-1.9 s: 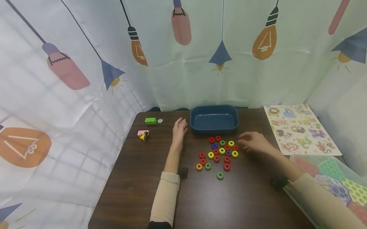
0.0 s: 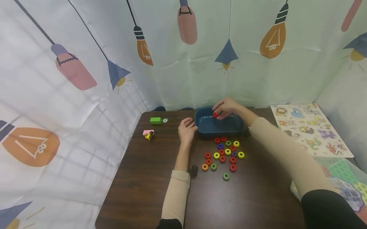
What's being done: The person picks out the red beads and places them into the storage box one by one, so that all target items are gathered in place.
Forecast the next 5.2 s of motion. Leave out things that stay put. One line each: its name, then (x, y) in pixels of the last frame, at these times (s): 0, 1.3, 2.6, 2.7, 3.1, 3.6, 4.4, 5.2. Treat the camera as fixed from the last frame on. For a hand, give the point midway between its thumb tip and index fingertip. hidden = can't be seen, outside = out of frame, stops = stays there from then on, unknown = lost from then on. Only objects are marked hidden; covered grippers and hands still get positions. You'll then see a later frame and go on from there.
red ring bead: (216, 115) (205, 120) stops
red ring bead: (233, 148) (233, 148) (232, 149) (233, 149) (231, 147) (220, 120) (211, 118) (212, 120)
right hand: (210, 112) (210, 122) (226, 147) (227, 147) (225, 142) (214, 116) (205, 114) (212, 126)

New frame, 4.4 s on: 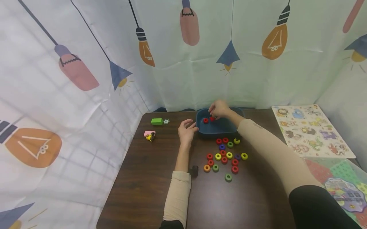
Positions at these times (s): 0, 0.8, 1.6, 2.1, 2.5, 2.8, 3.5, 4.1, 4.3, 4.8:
red ring bead: (225, 141) (225, 141) (224, 141) (224, 148) (224, 147) (224, 133) (220, 119) stops
right hand: (207, 115) (214, 127) (220, 143) (217, 146) (216, 144) (218, 130) (215, 116) (214, 117) (213, 117) (207, 137)

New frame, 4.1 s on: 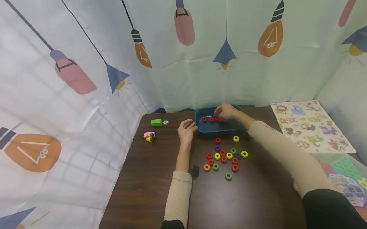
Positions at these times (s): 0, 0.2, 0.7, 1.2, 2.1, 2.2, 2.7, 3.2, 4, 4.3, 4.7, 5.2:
red ring bead: (218, 141) (218, 141) (218, 141) (218, 142) (219, 128) (220, 123) (223, 115) (223, 119) stops
red ring bead: (235, 161) (235, 161) (235, 161) (235, 161) (235, 161) (235, 161) (235, 161) (235, 161) (235, 161) (235, 164) (234, 165) (228, 120)
right hand: (212, 116) (211, 116) (206, 136) (211, 145) (212, 126) (214, 120) (218, 113) (218, 116) (226, 155) (229, 163) (227, 164) (222, 118)

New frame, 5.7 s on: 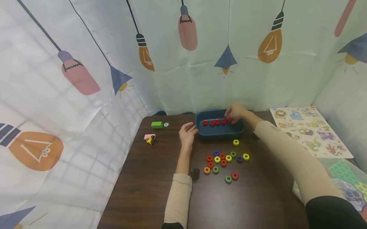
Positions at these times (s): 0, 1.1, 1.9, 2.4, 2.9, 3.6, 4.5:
red ring bead: (235, 176) (235, 176) (236, 180) (225, 141) (208, 124) (206, 129) (206, 129)
right hand: (224, 117) (228, 168) (229, 178) (219, 139) (202, 121) (203, 123) (220, 166)

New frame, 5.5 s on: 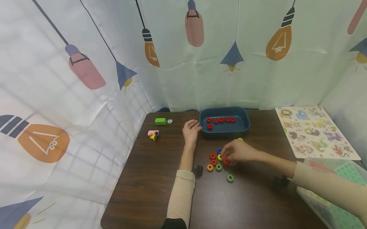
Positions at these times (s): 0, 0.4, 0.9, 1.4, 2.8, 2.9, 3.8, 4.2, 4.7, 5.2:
red ring bead: (226, 162) (218, 128) (217, 123) stops
red ring bead: (226, 154) (226, 154) (226, 154) (226, 154) (227, 160) (228, 160) (226, 121) (221, 125) stops
right hand: (220, 160) (213, 126) (211, 122) (211, 119) (220, 159) (220, 158) (220, 117) (216, 121) (212, 124) (206, 156)

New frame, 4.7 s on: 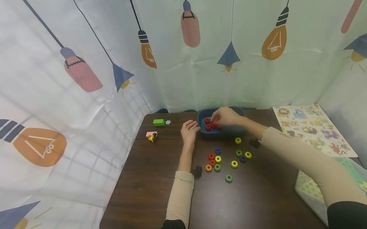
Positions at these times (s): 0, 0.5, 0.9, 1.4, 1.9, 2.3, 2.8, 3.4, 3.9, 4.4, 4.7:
red ring bead: (212, 163) (212, 163) (212, 164) (211, 166) (215, 143) (226, 123) stops
red ring bead: (211, 156) (211, 156) (211, 156) (211, 156) (211, 156) (211, 156) (211, 156) (211, 156) (212, 158) (212, 160) (214, 146)
right hand: (209, 124) (204, 156) (203, 160) (203, 165) (207, 141) (220, 120) (220, 121) (209, 135) (204, 158) (205, 160) (207, 146)

